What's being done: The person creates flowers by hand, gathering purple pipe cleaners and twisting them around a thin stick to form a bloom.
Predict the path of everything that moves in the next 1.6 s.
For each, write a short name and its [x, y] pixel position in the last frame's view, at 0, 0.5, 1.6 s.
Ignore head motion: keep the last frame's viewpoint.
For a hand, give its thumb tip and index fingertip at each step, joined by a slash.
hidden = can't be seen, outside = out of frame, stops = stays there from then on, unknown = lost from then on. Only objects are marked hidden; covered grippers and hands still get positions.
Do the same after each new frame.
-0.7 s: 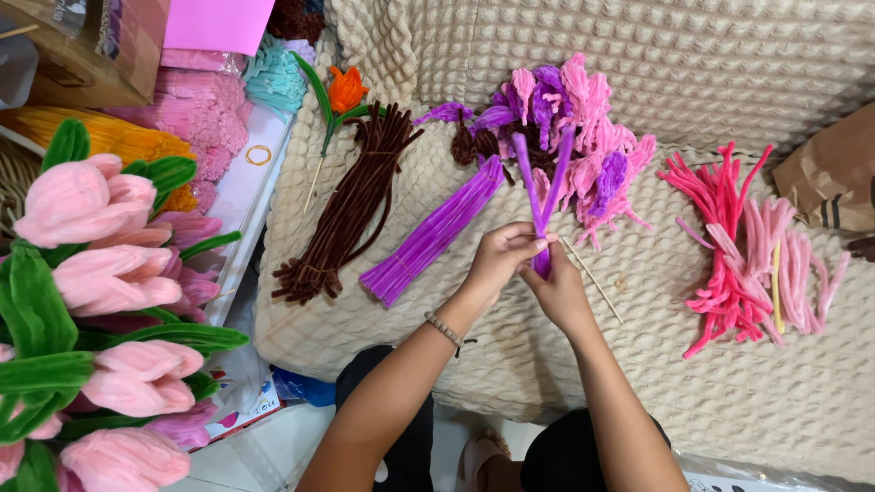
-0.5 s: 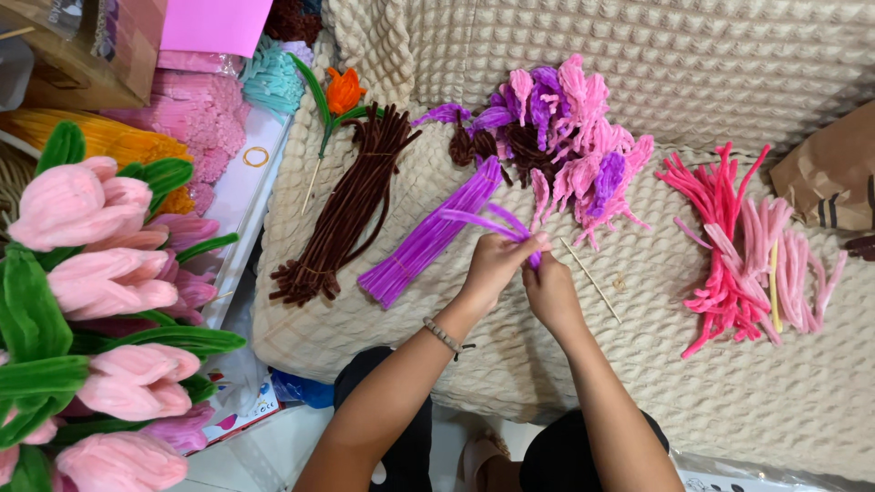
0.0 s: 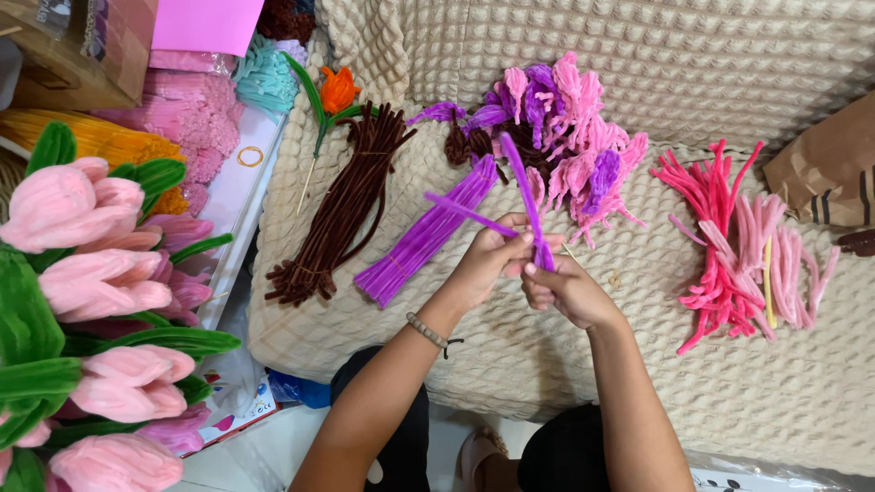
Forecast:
folded purple pipe cleaners: [539, 242] [539, 243] [490, 207]
left hand: [537, 234]/[543, 221] [538, 251]/[545, 235] [501, 204]/[500, 198]
right hand: [524, 263]/[529, 278] [516, 268]/[518, 282] [582, 269]/[586, 267]

